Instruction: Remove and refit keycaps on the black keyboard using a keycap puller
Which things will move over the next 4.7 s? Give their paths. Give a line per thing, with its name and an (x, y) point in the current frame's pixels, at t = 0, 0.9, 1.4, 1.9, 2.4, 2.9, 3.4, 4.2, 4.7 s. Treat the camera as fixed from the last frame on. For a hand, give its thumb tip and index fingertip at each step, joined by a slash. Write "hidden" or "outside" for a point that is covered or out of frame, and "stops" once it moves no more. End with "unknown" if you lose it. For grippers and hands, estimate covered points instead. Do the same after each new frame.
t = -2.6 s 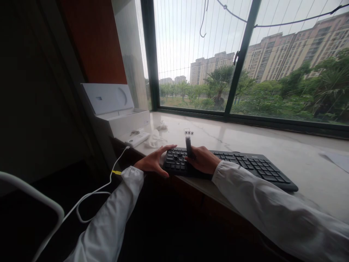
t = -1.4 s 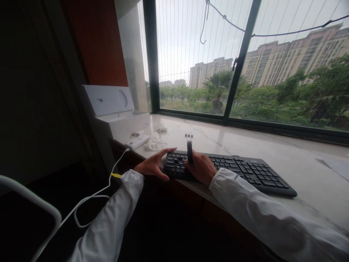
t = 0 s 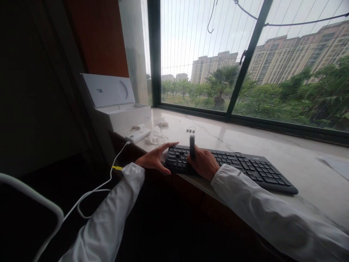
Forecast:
black keyboard: (227, 165) (227, 165) (224, 165) (225, 166) (229, 165) (237, 143) (236, 136) (216, 161) (221, 163)
keycap puller with dark handle: (192, 146) (194, 146) (210, 138) (209, 157) (200, 177) (225, 143) (242, 137) (218, 157) (212, 161)
left hand: (170, 176)/(179, 143) (170, 175)/(178, 143) (170, 175)/(179, 143) (171, 175)/(179, 143) (173, 173)/(181, 140) (188, 134)/(183, 116) (208, 138)/(206, 137) (193, 164)/(185, 154) (196, 167)/(187, 157)
right hand: (190, 155)/(191, 153) (192, 155)/(193, 153) (196, 147)/(195, 146) (196, 164)/(198, 152) (197, 180)/(194, 168) (213, 140)/(216, 134) (221, 135)/(230, 129) (205, 155)/(208, 150) (201, 158)/(203, 150)

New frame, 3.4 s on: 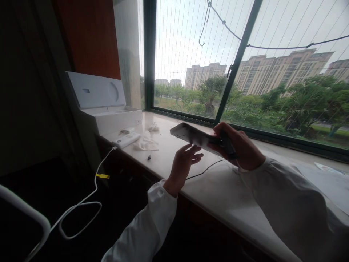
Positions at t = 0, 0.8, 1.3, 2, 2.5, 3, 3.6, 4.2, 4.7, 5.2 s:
black keyboard: (224, 144) (205, 168) (210, 171) (214, 159) (214, 161) (215, 182) (215, 182) (215, 185) (215, 185) (213, 178)
keycap puller with dark handle: (228, 147) (206, 166) (200, 170) (227, 146) (223, 169) (239, 199) (239, 201) (240, 201) (238, 201) (238, 189)
left hand: (197, 146)/(196, 145) (182, 173)/(174, 162) (184, 176)/(176, 165) (187, 169)/(178, 156) (178, 189)/(180, 189) (198, 154)/(187, 154) (200, 157)/(189, 156) (210, 170)/(198, 167) (205, 167)/(194, 164) (155, 173)/(168, 170)
right hand: (209, 144)/(217, 139) (194, 164)/(196, 159) (190, 166)/(192, 158) (210, 155)/(218, 137) (208, 164)/(211, 159) (226, 183)/(223, 187) (226, 182)/(220, 187) (224, 185)/(224, 189) (223, 185)/(221, 187) (219, 179)/(219, 176)

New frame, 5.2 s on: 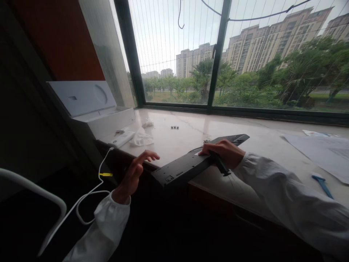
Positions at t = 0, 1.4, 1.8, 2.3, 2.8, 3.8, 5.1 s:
keycap puller with dark handle: (221, 164) (194, 130) (186, 139) (178, 142) (174, 145) stops
left hand: (142, 162)/(158, 159) (155, 154)/(153, 152) (150, 163)/(145, 156) (156, 159)/(159, 154) (154, 150)/(159, 146) (142, 146)/(147, 142) (156, 146)/(155, 149)
right hand: (205, 159)/(204, 156) (182, 128)/(180, 137) (173, 149)/(175, 149) (170, 154)/(175, 156) (169, 156)/(174, 155) (172, 154)/(173, 154) (172, 154)/(173, 154)

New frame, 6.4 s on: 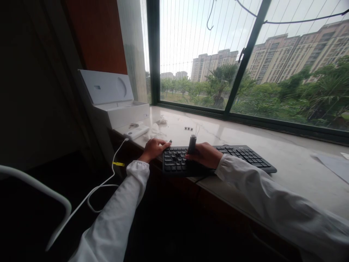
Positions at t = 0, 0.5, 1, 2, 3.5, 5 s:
left hand: (170, 144)/(169, 146) (170, 144)/(169, 146) (171, 144)/(169, 146) (171, 144)/(169, 146) (171, 144)/(169, 146) (185, 182)/(184, 149)

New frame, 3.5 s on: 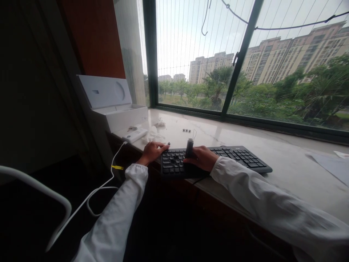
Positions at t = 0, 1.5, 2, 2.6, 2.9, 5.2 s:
keycap puller with dark handle: (189, 148) (188, 147) (191, 148) (191, 148) (202, 131) hidden
black keycap: (190, 131) (190, 131) (190, 131) (190, 131) (190, 131) (188, 149)
left hand: (168, 146)/(167, 149) (183, 184)/(181, 151) (183, 183)/(181, 151) unknown
right hand: (184, 160)/(188, 158) (183, 160)/(184, 156) (184, 160)/(184, 156) (184, 159)/(186, 156) (195, 137)/(197, 146) (188, 152)/(188, 149)

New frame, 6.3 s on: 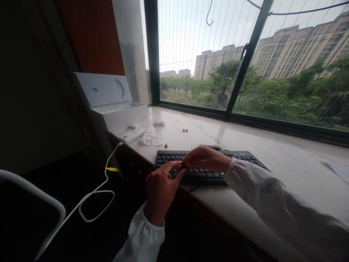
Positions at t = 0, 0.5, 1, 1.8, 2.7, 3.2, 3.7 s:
left hand: (183, 170)/(181, 163) (181, 168)/(182, 163) (186, 168)/(188, 160) (186, 169)/(188, 167) (184, 169)/(185, 171) (179, 175)/(186, 172) (179, 177)/(186, 174)
right hand: (185, 166)/(181, 164) (184, 167)/(182, 163) (184, 166)/(186, 167) (188, 167)/(186, 167) (188, 170)/(185, 170) (188, 169)/(186, 171) (190, 170)/(189, 175)

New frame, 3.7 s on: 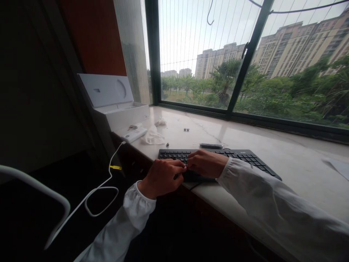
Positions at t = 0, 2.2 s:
right hand: (191, 168)/(191, 173) (185, 129)/(187, 128)

